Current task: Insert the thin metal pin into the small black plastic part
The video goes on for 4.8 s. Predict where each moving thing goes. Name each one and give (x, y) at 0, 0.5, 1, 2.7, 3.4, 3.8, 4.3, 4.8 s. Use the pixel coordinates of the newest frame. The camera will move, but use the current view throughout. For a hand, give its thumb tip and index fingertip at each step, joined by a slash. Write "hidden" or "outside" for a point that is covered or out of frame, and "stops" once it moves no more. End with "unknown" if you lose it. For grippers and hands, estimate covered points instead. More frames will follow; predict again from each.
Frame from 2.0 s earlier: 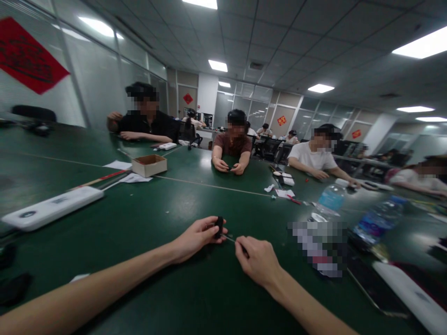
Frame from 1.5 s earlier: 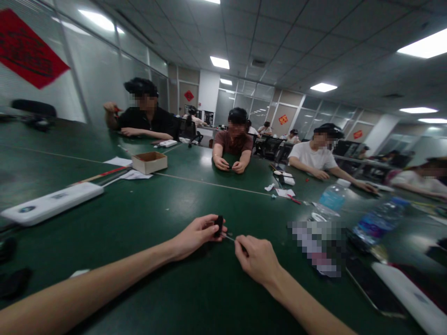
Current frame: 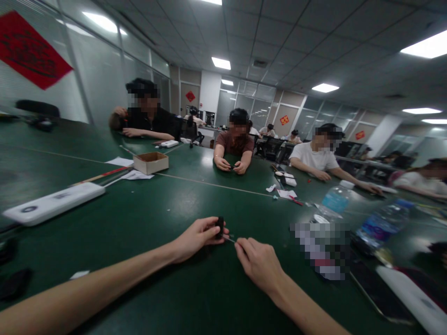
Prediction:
thin metal pin tool with dark handle: (237, 244) (242, 234) (238, 244) hidden (319, 234) (307, 228) (292, 221) (244, 243)
right hand: (240, 247)/(237, 246) (244, 239)/(239, 236) (240, 245)/(239, 250) unknown

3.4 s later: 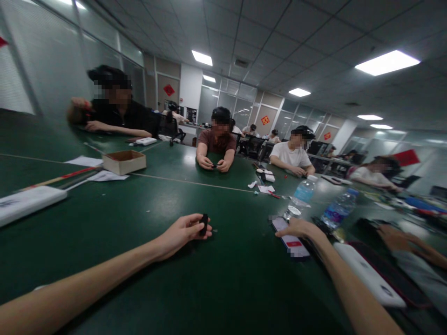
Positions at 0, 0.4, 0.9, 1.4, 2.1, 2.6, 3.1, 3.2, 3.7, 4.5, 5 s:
thin metal pin tool with dark handle: (291, 221) (281, 217) (269, 212) (225, 235) (222, 239) stops

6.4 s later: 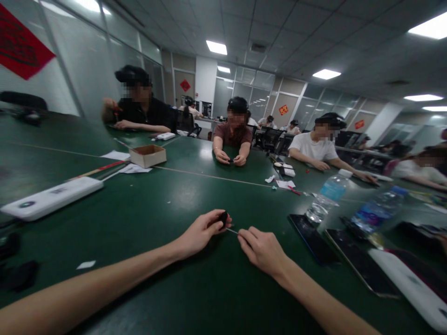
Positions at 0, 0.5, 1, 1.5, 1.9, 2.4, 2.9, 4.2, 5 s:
left hand: (225, 224)/(231, 216) (221, 218)/(226, 213) (220, 215)/(225, 211) (221, 215)/(227, 207) (224, 221)/(230, 213) (223, 216)/(226, 211) (220, 215)/(224, 209) (221, 212)/(229, 215) (222, 212)/(229, 209)
right hand: (242, 240)/(238, 235) (241, 240)/(237, 232) (242, 236)/(239, 231) (241, 239)/(237, 228) (243, 240)/(238, 232) (241, 239)/(236, 227) (238, 238)/(234, 227) (241, 235)/(237, 226) (241, 233)/(237, 224)

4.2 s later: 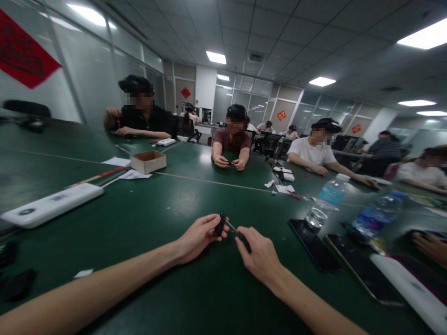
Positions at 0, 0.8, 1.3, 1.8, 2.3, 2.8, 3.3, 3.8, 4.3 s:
small black plastic part: (220, 225) (220, 224) (218, 228) (219, 238) (217, 243) (216, 241) (218, 228) (208, 219) (203, 220)
thin metal pin tool with dark handle: (240, 235) (240, 234) (237, 235) (242, 245) (241, 248) (241, 248) (240, 251) (255, 232) (226, 231)
left hand: (221, 218)/(229, 220) (221, 218)/(228, 214) (223, 221)/(229, 217) (226, 234)/(234, 234) (226, 238)/(233, 243) (225, 235)/(232, 242) (221, 221)/(227, 222) (210, 212)/(214, 213) (208, 211)/(213, 216)
right hand: (240, 240)/(237, 231) (241, 239)/(237, 229) (242, 243)/(235, 229) (249, 254)/(239, 241) (248, 257)/(237, 247) (248, 256)/(238, 245) (246, 256)/(239, 249) (249, 240)/(250, 238) (214, 250)/(225, 237)

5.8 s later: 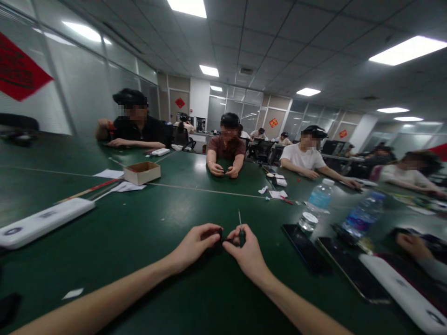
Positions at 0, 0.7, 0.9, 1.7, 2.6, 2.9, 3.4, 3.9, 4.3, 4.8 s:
small black plastic part: (218, 236) (220, 240) (219, 239) (220, 241) (217, 240) (217, 239) (215, 234) (214, 230) (212, 229) (206, 232)
thin metal pin tool with dark handle: (242, 232) (242, 233) (242, 232) (240, 232) (243, 233) (250, 198) (245, 227) (241, 232) (234, 239) (229, 242)
left hand: (221, 236)/(226, 230) (222, 242)/(227, 235) (222, 240)/(226, 233) (222, 244)/(228, 236) (217, 230)/(223, 230) (216, 230)/(222, 230) (213, 226)/(217, 222) (214, 227)/(219, 224) (213, 222)/(222, 223) (207, 217)/(217, 228)
right hand: (228, 242)/(236, 236) (225, 245)/(236, 236) (226, 244)/(237, 235) (224, 246)/(235, 237) (240, 215)/(237, 217) (252, 183)/(242, 181) (244, 219)/(240, 227) (238, 233)/(234, 236) (234, 241)/(230, 237) (231, 247)/(226, 239)

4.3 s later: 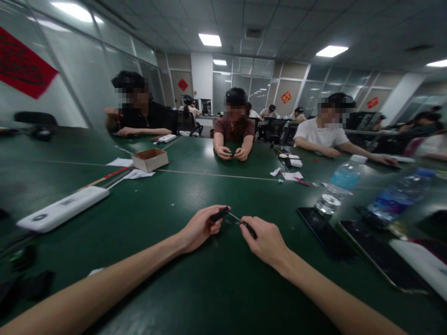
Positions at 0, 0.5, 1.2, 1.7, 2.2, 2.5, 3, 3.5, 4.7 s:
small black plastic part: (219, 215) (213, 218) (211, 220) (213, 220) (213, 222) (212, 229) (212, 234) (212, 229) (208, 219)
thin metal pin tool with dark handle: (244, 224) (239, 228) (237, 228) (238, 229) (238, 229) (237, 233) (237, 239) (238, 235) (219, 247)
left hand: (220, 208)/(230, 208) (214, 203)/(225, 214) (210, 201)/(227, 220) (215, 207)/(225, 219) (218, 210)/(222, 216) (219, 215)/(221, 221) (221, 223)/(222, 228) (221, 218)/(223, 224) (211, 206)/(216, 210)
right hand: (244, 227)/(239, 223) (240, 233)/(235, 225) (240, 235)/(235, 226) (240, 236)/(236, 227) (242, 235)/(236, 227) (243, 242)/(236, 231) (244, 246)/(236, 237) (243, 242)/(236, 233) (210, 253)/(207, 245)

